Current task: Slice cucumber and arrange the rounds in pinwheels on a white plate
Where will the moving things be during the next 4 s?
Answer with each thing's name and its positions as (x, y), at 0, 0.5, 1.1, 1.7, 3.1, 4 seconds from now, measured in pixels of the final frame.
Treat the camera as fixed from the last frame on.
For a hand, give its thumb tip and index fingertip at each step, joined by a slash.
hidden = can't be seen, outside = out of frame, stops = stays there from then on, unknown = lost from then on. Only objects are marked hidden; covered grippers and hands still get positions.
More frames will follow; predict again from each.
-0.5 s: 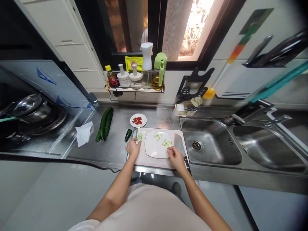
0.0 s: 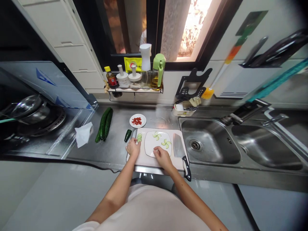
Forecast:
thin cucumber slice: (139, 141) (144, 139) (151, 138) (156, 137) (157, 137) (157, 149)
right hand: (155, 151)/(154, 150) (152, 141)/(151, 140) (154, 137)/(153, 138) (159, 137)/(156, 136) (160, 141)/(158, 141) (160, 151)/(157, 151)

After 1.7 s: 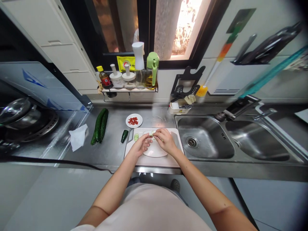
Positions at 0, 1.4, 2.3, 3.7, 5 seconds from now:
thin cucumber slice: (152, 136) (153, 137) (154, 148) stops
left hand: (149, 133)/(152, 137) (154, 139)/(151, 136) (154, 149)/(152, 145) stops
right hand: (155, 136)/(152, 135) (156, 140)/(155, 140) (157, 150)/(155, 150) (156, 154)/(156, 153) (156, 154)/(155, 153)

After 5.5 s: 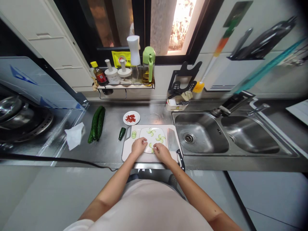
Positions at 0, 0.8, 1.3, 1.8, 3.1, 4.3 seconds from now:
thin cucumber slice: (134, 136) (134, 136) (134, 136) (144, 130) (150, 132) (150, 132)
left hand: (146, 143)/(147, 141) (134, 136)/(131, 135) (134, 135)/(133, 136) (145, 130)/(142, 128) (150, 134)/(149, 129) (150, 134)/(147, 130)
right hand: (154, 148)/(154, 148) (152, 147)/(151, 148) (153, 148)/(151, 149) (154, 136)/(153, 135) (154, 133)/(154, 135) (152, 134)/(154, 135)

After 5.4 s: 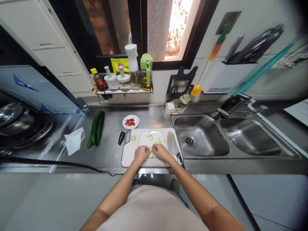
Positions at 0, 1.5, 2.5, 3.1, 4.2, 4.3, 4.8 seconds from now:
left hand: (149, 151)/(149, 152) (150, 150)/(149, 151) (149, 149)/(149, 150) (150, 149)/(149, 150) (133, 138)/(130, 138) (134, 139)/(131, 138) (139, 135)/(138, 135)

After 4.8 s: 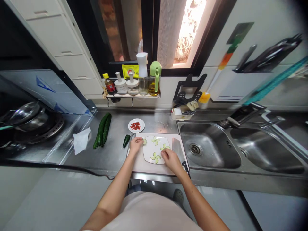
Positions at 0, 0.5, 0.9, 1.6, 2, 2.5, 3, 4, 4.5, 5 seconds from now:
thin cucumber slice: (144, 142) (153, 141) (153, 144) (151, 142) (149, 143) (148, 146) stops
left hand: (144, 140)/(143, 139) (153, 143)/(151, 140) (151, 141)/(152, 141) (152, 142)/(149, 137) (150, 143)/(148, 138) (148, 147)/(147, 142) stops
right hand: (163, 152)/(162, 154) (156, 142)/(155, 144) (156, 143)/(155, 144) (153, 145)/(152, 146) (151, 145)/(151, 147) (150, 147)/(149, 149) (150, 147)/(149, 149) (149, 150)/(149, 149) stops

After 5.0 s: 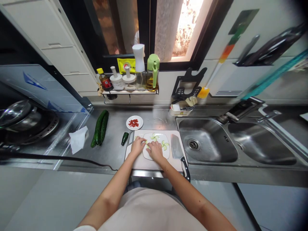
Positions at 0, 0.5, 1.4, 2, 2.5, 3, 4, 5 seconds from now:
thin cucumber slice: (137, 137) (137, 137) (137, 137) (137, 137) (137, 137) (139, 138) (153, 139) (150, 138)
left hand: (145, 142)/(146, 141) (145, 142)/(146, 140) (142, 140)/(143, 138) (135, 139)/(134, 137) (136, 139)/(135, 138) (139, 137)/(138, 135) (148, 136)/(152, 139) (150, 141)/(148, 134)
right hand: (147, 148)/(148, 145) (147, 147)/(148, 145) (149, 146)/(149, 144) (151, 147)/(150, 147) (159, 149)/(157, 149) (159, 149)/(157, 148) (155, 136)/(154, 137) (152, 141)/(152, 142)

